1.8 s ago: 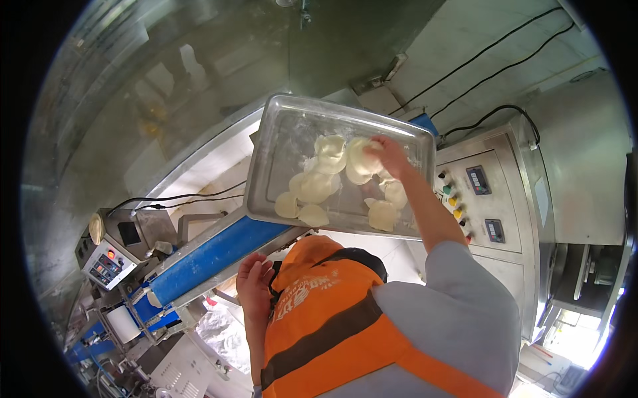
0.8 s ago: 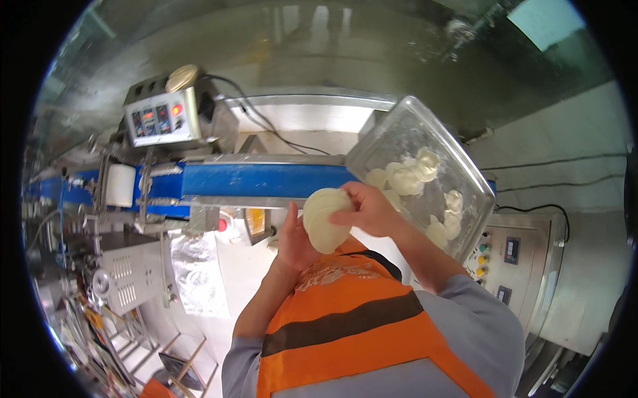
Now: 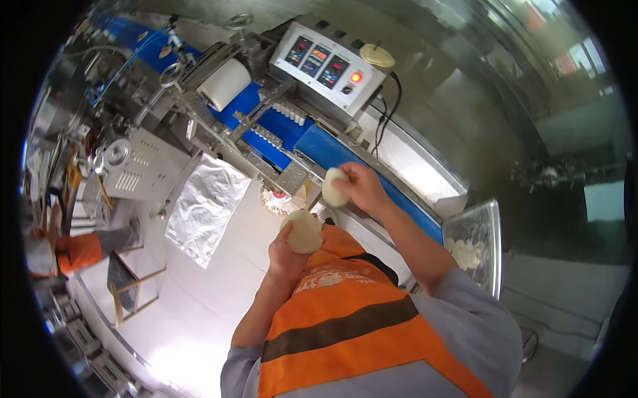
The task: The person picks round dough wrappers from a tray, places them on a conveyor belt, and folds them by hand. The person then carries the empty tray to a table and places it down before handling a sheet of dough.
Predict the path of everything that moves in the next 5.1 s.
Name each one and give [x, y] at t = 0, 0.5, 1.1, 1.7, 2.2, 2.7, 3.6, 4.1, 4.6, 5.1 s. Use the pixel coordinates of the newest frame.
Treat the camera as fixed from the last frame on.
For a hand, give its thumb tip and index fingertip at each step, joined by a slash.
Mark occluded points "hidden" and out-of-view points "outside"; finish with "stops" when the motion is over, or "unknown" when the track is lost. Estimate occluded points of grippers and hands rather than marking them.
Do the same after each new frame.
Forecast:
stack of round dough wrappers: [302, 232] [277, 223] [292, 210] [305, 226] [305, 223] [312, 223] [300, 219] [293, 207] [304, 201] [292, 210]
round dough wrapper: [335, 187] [312, 147] [301, 131] [301, 131] [301, 131] [301, 131] hidden hidden hidden hidden
round dough wrapper: hidden hidden hidden [313, 168] [315, 144] [289, 126] stops
round dough wrapper: hidden hidden hidden hidden hidden hidden [321, 149] [293, 133] stops
left hand: [290, 226]/[305, 215] [266, 230]/[278, 213] [267, 213]/[297, 197] [290, 222]/[308, 212] [285, 222]/[301, 209] [287, 212]/[315, 203] [291, 217]/[303, 209] [272, 207]/[307, 193] [307, 208]/[321, 191] [292, 214]/[297, 204]
right hand: [334, 183]/[335, 174] [317, 142]/[327, 142] [300, 208]/[294, 196] [321, 165]/[318, 155] [316, 141]/[322, 133] [310, 214]/[307, 208] [325, 141]/[332, 139] [303, 219]/[304, 203] [312, 217]/[316, 209] [356, 149]/[338, 156]

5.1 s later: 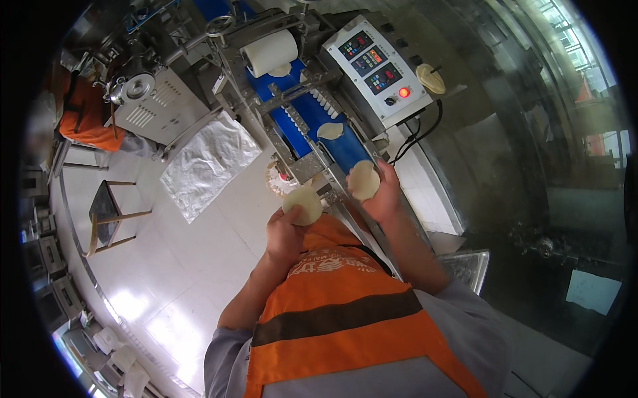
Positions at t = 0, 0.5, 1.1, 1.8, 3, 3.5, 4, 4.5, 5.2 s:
stack of round dough wrappers: [302, 206] [301, 204] [310, 202] [347, 156] [368, 160] [368, 160] hidden hidden hidden
round dough wrapper: [363, 180] [347, 150] [340, 132] [340, 132] [340, 132] hidden hidden hidden hidden
small stack of dough wrappers: hidden hidden hidden hidden [437, 325] [450, 335] [463, 343] [459, 337] [443, 300]
left hand: [297, 206]/[305, 196] [294, 206]/[301, 196] [312, 213]/[315, 201] [301, 215]/[302, 203] [384, 268]/[385, 263] [407, 292]/[407, 287] [452, 322]/[451, 322] [449, 316]/[450, 322] [429, 292]/[429, 294]
right hand: [380, 162]/[360, 162] [348, 146]/[354, 147] [313, 198]/[314, 195] [355, 155]/[362, 155] [434, 322]/[436, 329] [443, 332]/[441, 332] [458, 336]/[456, 330] [443, 333]/[445, 330] [428, 295]/[422, 294]

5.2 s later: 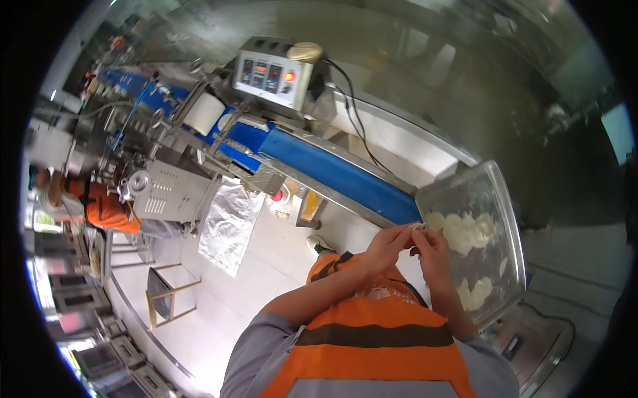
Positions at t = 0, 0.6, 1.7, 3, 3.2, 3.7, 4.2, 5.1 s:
small stack of dough wrappers: [417, 228] [280, 188] [237, 207] [278, 148] [271, 142] stops
round dough wrapper: hidden [299, 171] [278, 147] [244, 134] [244, 134] [244, 134] [244, 134] hidden
stack of round dough wrappers: [481, 290] [481, 290] [481, 290] [481, 290] [481, 290] [481, 290] [474, 286] [478, 274]
left hand: [410, 229]/[419, 233] [291, 188]/[308, 180] [249, 218]/[256, 212] [250, 222]/[251, 215] [253, 223]/[254, 212] [315, 223]/[321, 215] [379, 242]/[384, 235] [430, 261]/[433, 253]
right hand: [416, 234]/[410, 237] [350, 170]/[344, 180] [289, 146]/[293, 134] [292, 149]/[299, 143] [292, 163]/[298, 157] [445, 238]/[446, 240] [467, 293]/[471, 299] [473, 272]/[479, 272]

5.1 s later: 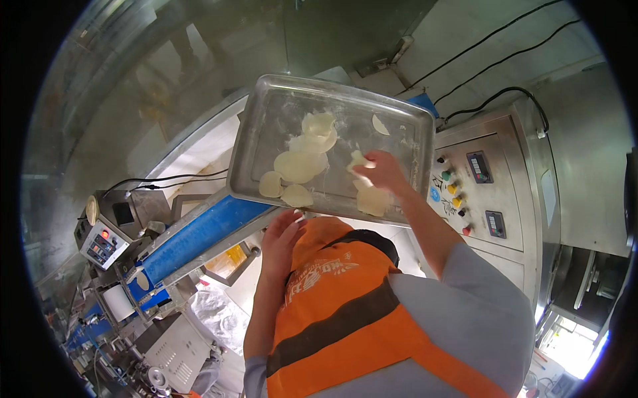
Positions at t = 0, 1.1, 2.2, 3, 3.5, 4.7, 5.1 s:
stack of round dough wrappers: [361, 166] [304, 217] [280, 236] [190, 291] [159, 346] [163, 354] [157, 353]
round dough wrapper: hidden hidden hidden hidden [142, 362] [117, 348] [117, 348]
left hand: [294, 224]/[295, 211] [298, 211]/[304, 198] [267, 228]/[289, 193] [220, 272]/[219, 242] [187, 325]/[173, 296] [183, 350]/[173, 331] [178, 343]/[169, 327]
right hand: [356, 170]/[364, 159] [375, 204]/[381, 192] [303, 242]/[303, 234] [238, 284]/[233, 273] [186, 275]/[185, 281] [169, 313]/[165, 304] [177, 332]/[177, 328]

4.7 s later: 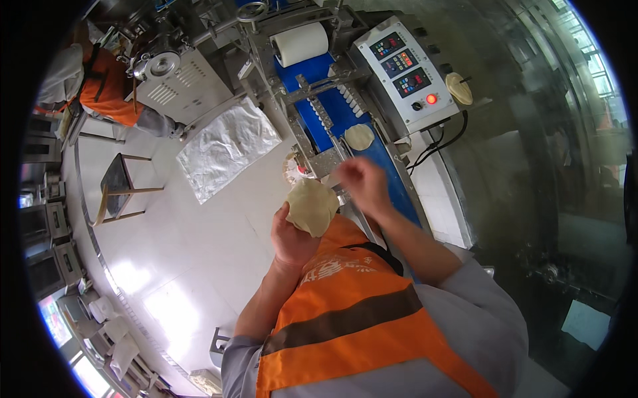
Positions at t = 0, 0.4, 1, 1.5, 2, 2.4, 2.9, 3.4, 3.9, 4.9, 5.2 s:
stack of round dough wrappers: [311, 207] [317, 199] [320, 195] [302, 211] [304, 220] [308, 221] [302, 218] [291, 219] [300, 214] [318, 211] [314, 224]
round dough wrapper: hidden hidden [375, 142] [336, 66] stops
round dough wrapper: hidden hidden hidden hidden [319, 219] [369, 159] [367, 152] [364, 137] [358, 81] stops
left hand: [283, 204]/[310, 185] [299, 199]/[320, 184] [297, 195]/[314, 180] [281, 208]/[305, 197] [299, 212]/[307, 200] [298, 215]/[308, 203] [293, 216]/[300, 203] [279, 219]/[288, 208] [284, 210]/[304, 201] [311, 217]/[316, 206] [311, 218]/[316, 212]
right hand: [334, 181]/[342, 170] [332, 217]/[331, 211] [383, 143]/[394, 137] [306, 217]/[309, 205] [341, 195]/[332, 194] [372, 153]/[371, 149] [366, 135]/[371, 132] [362, 150]/[366, 144] [309, 217]/[310, 208] [325, 206]/[321, 197] [333, 197]/[327, 195]

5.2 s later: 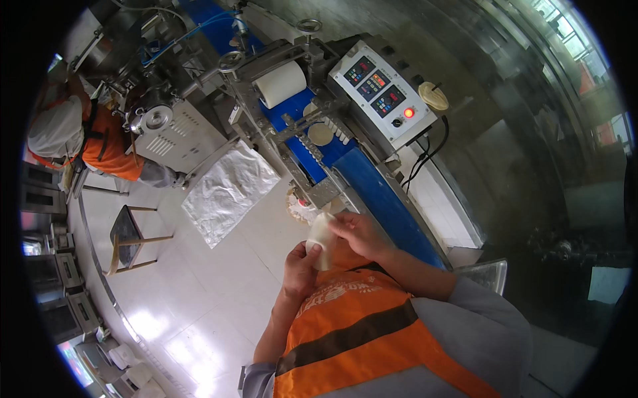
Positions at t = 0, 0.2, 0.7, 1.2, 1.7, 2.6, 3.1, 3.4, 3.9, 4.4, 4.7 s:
stack of round dough wrappers: [318, 251] [321, 248] [323, 246] [329, 240] [379, 193] [358, 166] stops
round dough wrapper: [320, 132] [320, 132] [320, 132] [320, 132] [320, 132] [290, 114] [285, 111] [273, 100] hidden hidden hidden
round dough wrapper: [323, 231] [345, 195] [354, 172] [350, 161] [350, 161] [350, 161] [350, 161] [350, 161] [350, 161] hidden hidden
left hand: [316, 246]/[320, 240] [315, 243]/[319, 242] [320, 247]/[318, 239] [321, 242]/[325, 233] [315, 245]/[315, 231] [270, 244]/[270, 234] [266, 243]/[263, 232] [270, 237]/[268, 228] [294, 241]/[291, 233] [334, 260]/[338, 253] [355, 270]/[359, 265]
right hand: [332, 223]/[327, 222] [356, 187]/[350, 188] [364, 166]/[368, 163] [335, 229]/[333, 223] [386, 191]/[391, 181] [316, 115]/[317, 117] [309, 105]/[301, 108] [321, 103]/[317, 101] [305, 231]/[303, 226] [395, 298]/[398, 295] [463, 326]/[464, 326]

